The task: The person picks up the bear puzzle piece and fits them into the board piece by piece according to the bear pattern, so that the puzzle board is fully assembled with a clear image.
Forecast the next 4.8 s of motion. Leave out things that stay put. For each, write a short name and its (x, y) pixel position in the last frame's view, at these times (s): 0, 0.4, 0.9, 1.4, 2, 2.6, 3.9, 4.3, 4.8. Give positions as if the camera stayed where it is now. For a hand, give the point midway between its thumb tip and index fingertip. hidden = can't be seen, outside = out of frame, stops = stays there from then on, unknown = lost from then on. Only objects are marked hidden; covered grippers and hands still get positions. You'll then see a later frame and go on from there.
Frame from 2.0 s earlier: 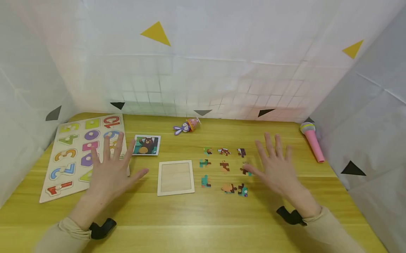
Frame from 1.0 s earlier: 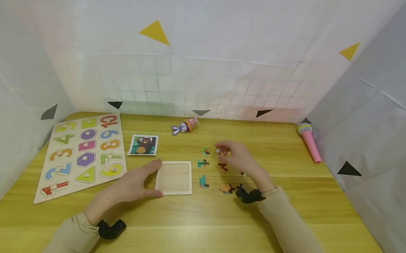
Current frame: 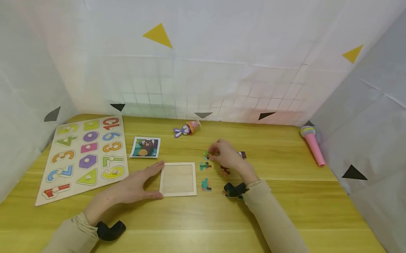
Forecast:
green corner puzzle piece: (207, 155) (207, 155) (207, 154) (204, 155) (193, 158) (173, 165) (170, 169) stops
right hand: (213, 156) (214, 156) (214, 154) (211, 153) (200, 157) (179, 166) (175, 169) stops

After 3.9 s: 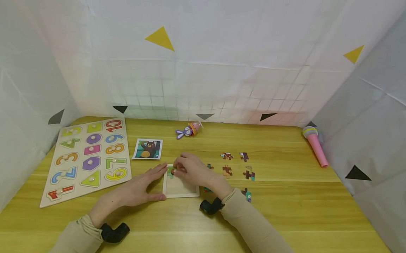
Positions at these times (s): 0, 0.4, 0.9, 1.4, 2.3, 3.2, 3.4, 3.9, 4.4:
right hand: (178, 170) (178, 169) (178, 169) (178, 170) (222, 152) (232, 156) (233, 157) stops

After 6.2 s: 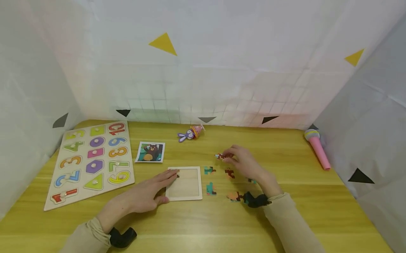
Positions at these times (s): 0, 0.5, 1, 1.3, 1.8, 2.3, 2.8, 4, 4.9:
brown and white bear-face puzzle piece: (221, 157) (201, 160) (189, 162) (188, 165) (184, 171) stops
right hand: (226, 158) (208, 161) (195, 163) (194, 166) (191, 171) stops

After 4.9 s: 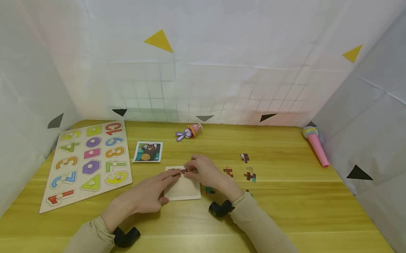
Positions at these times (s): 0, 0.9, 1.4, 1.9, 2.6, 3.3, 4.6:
right hand: (188, 172) (189, 171) (199, 164) (210, 163) (241, 158) (253, 157) (253, 159)

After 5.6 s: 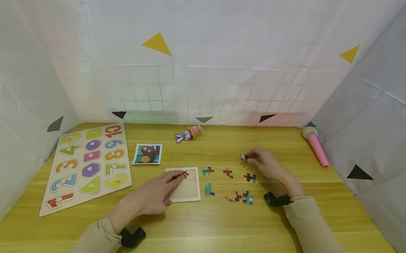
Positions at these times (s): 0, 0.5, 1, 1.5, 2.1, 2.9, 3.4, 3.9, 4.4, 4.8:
dark purple corner puzzle piece: (245, 158) (220, 162) (195, 171) (192, 174) stops
right hand: (251, 158) (227, 162) (202, 171) (197, 174) (196, 175) (196, 176) (199, 174) (213, 167) (213, 172) (214, 173)

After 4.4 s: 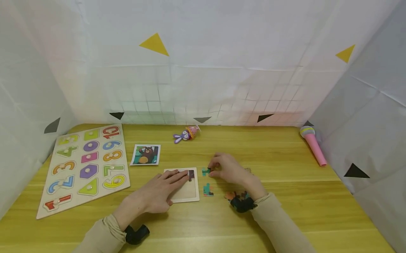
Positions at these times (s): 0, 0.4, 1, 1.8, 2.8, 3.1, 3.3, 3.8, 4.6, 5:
teal edge puzzle piece with dark tab: (207, 171) (207, 172) (207, 171) (203, 170) (181, 181) (177, 183) (173, 184) stops
right hand: (212, 172) (212, 173) (212, 171) (209, 171) (188, 181) (183, 183) (180, 184) stops

